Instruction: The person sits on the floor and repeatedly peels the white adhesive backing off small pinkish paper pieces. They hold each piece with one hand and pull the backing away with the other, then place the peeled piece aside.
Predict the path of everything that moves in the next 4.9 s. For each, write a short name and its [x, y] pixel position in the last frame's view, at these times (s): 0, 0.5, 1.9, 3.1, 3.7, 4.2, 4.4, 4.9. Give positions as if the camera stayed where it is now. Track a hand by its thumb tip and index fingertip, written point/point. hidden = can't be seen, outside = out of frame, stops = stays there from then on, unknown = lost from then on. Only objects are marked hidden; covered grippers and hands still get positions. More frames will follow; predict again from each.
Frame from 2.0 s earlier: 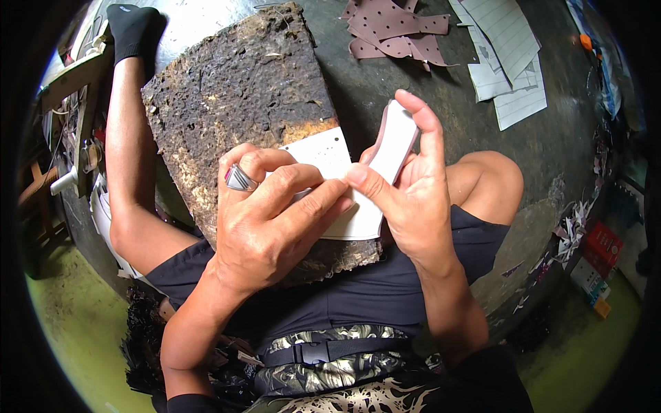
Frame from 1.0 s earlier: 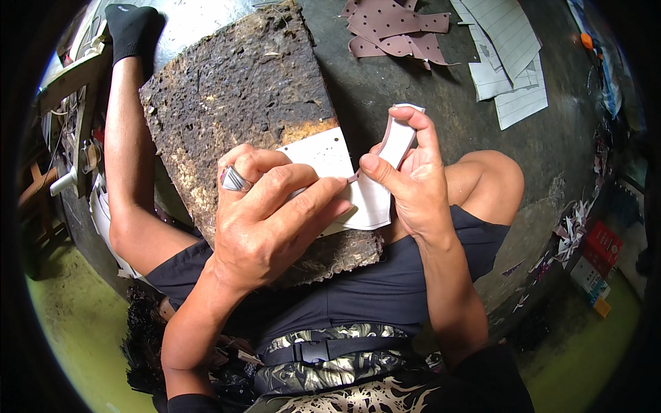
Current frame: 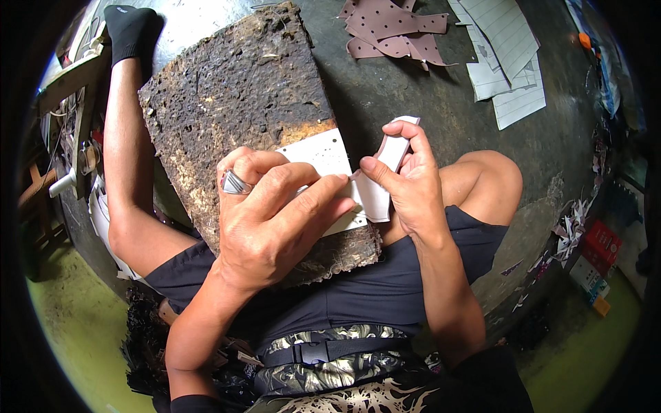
pink dotted piece with white backing: [376, 186] [372, 186] [365, 193] [363, 208] [318, 200] [345, 194] [346, 183] [473, 15]
left hand: [335, 204]/[335, 181] [340, 202]/[336, 180] [334, 198]/[337, 178] [331, 214]/[349, 193] [273, 206]/[282, 169] [302, 232]/[305, 182] [291, 255]/[295, 204] [224, 299]/[222, 257]
right hand: [359, 162]/[380, 127] [401, 141]/[415, 117] [355, 163]/[357, 170] [466, 287]/[448, 217] [394, 243]/[373, 197] [381, 176]/[373, 162] [372, 135]/[353, 133] [499, 18]/[497, 10]

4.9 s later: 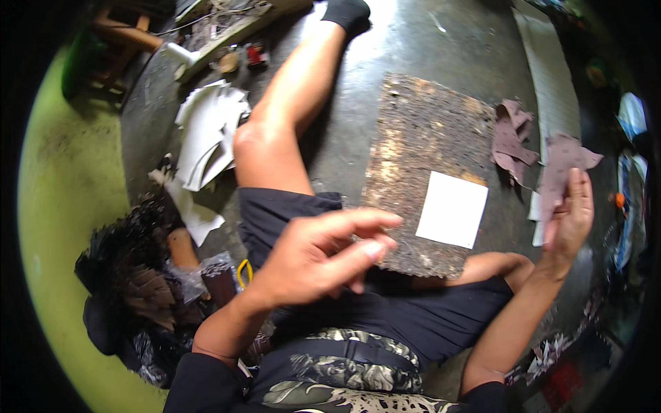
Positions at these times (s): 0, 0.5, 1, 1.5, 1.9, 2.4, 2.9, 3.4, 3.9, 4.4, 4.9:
pink dotted piece with white backing: [562, 167] [512, 145] stops
pink dotted piece with white backing: hidden hidden [236, 147] [410, 218] [399, 199] [402, 194] [402, 196] [400, 197] [465, 232] [463, 231] [443, 239]
left hand: [364, 247]/[381, 216] [206, 146]/[190, 140] [221, 154]/[242, 141] [454, 283]/[466, 258] [458, 221]/[468, 205] [462, 221]/[474, 207] [460, 228]/[472, 211] [460, 229]/[472, 212] [454, 226]/[467, 212] stops
right hand: [568, 171]/[569, 166] [527, 194]/[529, 189] [486, 242]/[497, 211] [463, 230]/[465, 217] [470, 216]/[469, 210] [476, 208]/[469, 207] [473, 208]/[466, 209] [473, 208]/[465, 210] stops

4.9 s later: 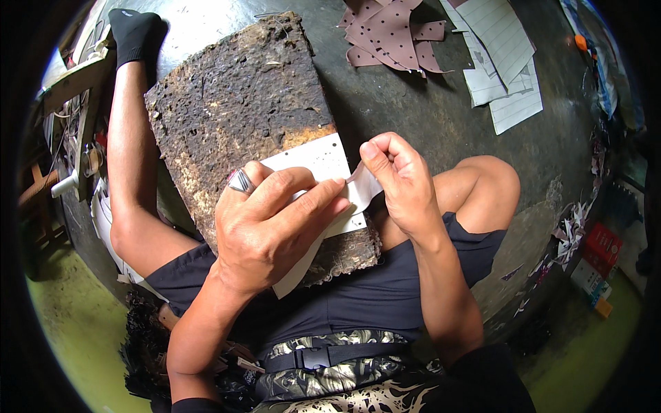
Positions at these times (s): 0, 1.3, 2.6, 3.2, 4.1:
pink dotted piece with white backing: [336, 220] [355, 223] [373, 204] [313, 217] [221, 242]
left hand: [332, 205]/[335, 185] [332, 205]/[336, 185] [338, 197]/[344, 174] [286, 229]/[295, 150] [338, 194]/[335, 172]
right hand: [361, 144]/[360, 159] [361, 132]/[368, 141] [376, 168]/[426, 119] [337, 224]/[302, 194] [354, 172]/[348, 160]

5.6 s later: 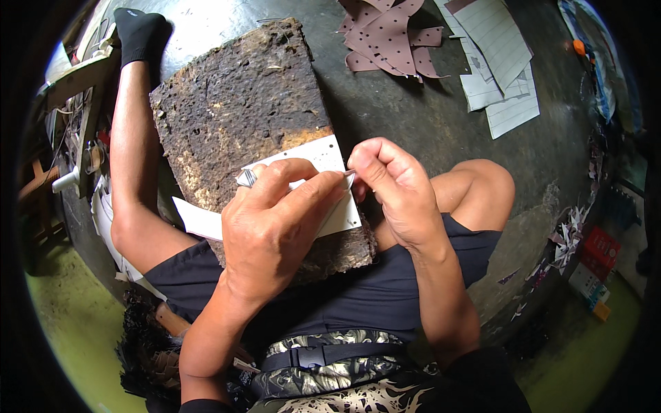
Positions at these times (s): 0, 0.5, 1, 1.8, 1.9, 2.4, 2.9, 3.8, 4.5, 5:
pink dotted piece with white backing: [210, 221] [206, 210] [207, 200] [209, 187] [210, 182] [336, 214] [345, 208] [352, 209] [352, 212] [359, 205]
right hand: [354, 155]/[345, 165] [355, 152]/[341, 168] [355, 156]/[342, 168] [355, 159]/[343, 167] [354, 159]/[343, 167] [350, 160]/[345, 169] [355, 161]/[350, 168] [354, 159]/[357, 163] [343, 163]/[352, 169] [344, 161]/[358, 153]

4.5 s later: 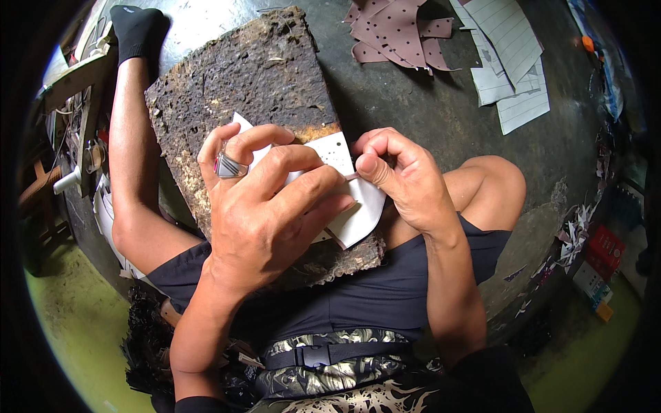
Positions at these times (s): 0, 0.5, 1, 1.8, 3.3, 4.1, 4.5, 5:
pink dotted piece with white backing: [359, 212] [368, 206] [373, 201] [382, 173] [392, 148] [395, 144] [398, 146] [402, 144]
right hand: [350, 161]/[360, 166] [352, 158]/[366, 149] [346, 171]/[356, 163] [364, 140]/[383, 106] [358, 154]/[404, 93] [368, 148]/[405, 97] [372, 146]/[409, 100] [378, 143]/[413, 102]

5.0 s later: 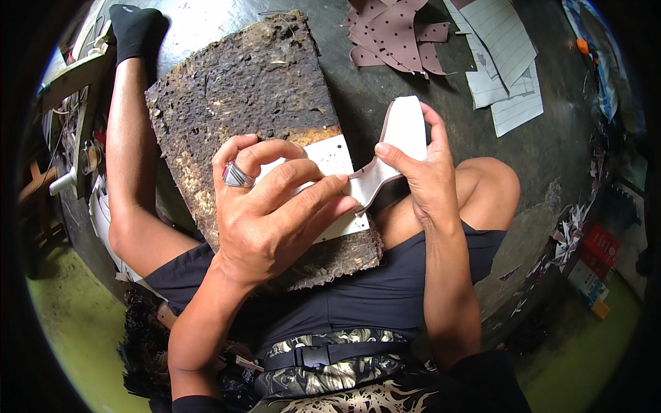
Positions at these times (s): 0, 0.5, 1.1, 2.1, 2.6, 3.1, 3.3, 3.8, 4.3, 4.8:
pink dotted piece with white backing: [399, 147] [406, 148] [533, 78] [394, 27] stops
pointed piece with white backing: hidden hidden hidden [122, 222] [226, 267] [354, 234] [364, 225] [371, 226] [367, 222] [360, 223]
left hand: [339, 205]/[339, 182] [337, 198]/[336, 181] [321, 219]/[326, 195] [120, 223]/[111, 226] [186, 275]/[179, 248] [335, 201]/[330, 173] [339, 196]/[336, 181] [343, 204]/[343, 184] stops
right hand: [375, 146]/[410, 105] [384, 143]/[415, 112] [522, 86]/[518, 73] [447, 134]/[444, 104] [283, 280]/[278, 211] [351, 184]/[348, 172] [356, 179]/[355, 166] [354, 163]/[355, 168] [360, 159]/[363, 162] [353, 159]/[357, 169]

